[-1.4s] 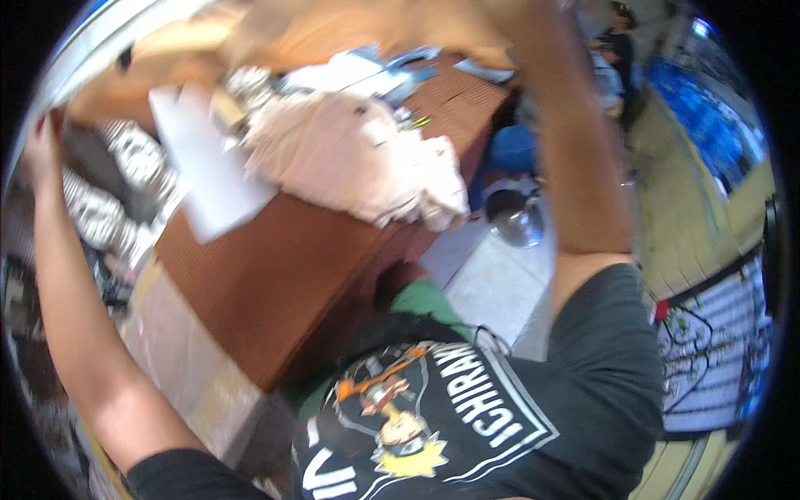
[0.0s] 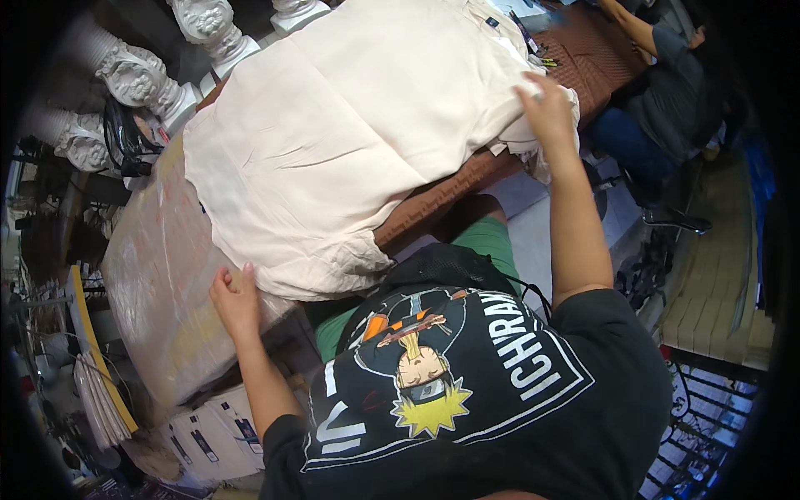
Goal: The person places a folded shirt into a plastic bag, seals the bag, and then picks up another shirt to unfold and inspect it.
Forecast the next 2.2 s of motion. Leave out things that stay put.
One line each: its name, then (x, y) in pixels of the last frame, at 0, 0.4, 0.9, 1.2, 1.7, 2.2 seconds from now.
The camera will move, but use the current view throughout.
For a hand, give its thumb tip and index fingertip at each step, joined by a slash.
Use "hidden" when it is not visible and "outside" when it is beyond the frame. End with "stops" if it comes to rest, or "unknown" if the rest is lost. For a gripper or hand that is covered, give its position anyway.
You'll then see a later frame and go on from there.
cream shirt: (356, 131) (356, 131) (352, 149) (368, 168) stops
left hand: (240, 262)/(220, 263) (241, 255)/(241, 254) (206, 297)/(193, 292) (261, 239)/(243, 218) (335, 223)/(339, 206) (334, 226)/(324, 209)
right hand: (502, 92)/(511, 79) (531, 72)/(532, 71) (540, 122)/(540, 115) unknown

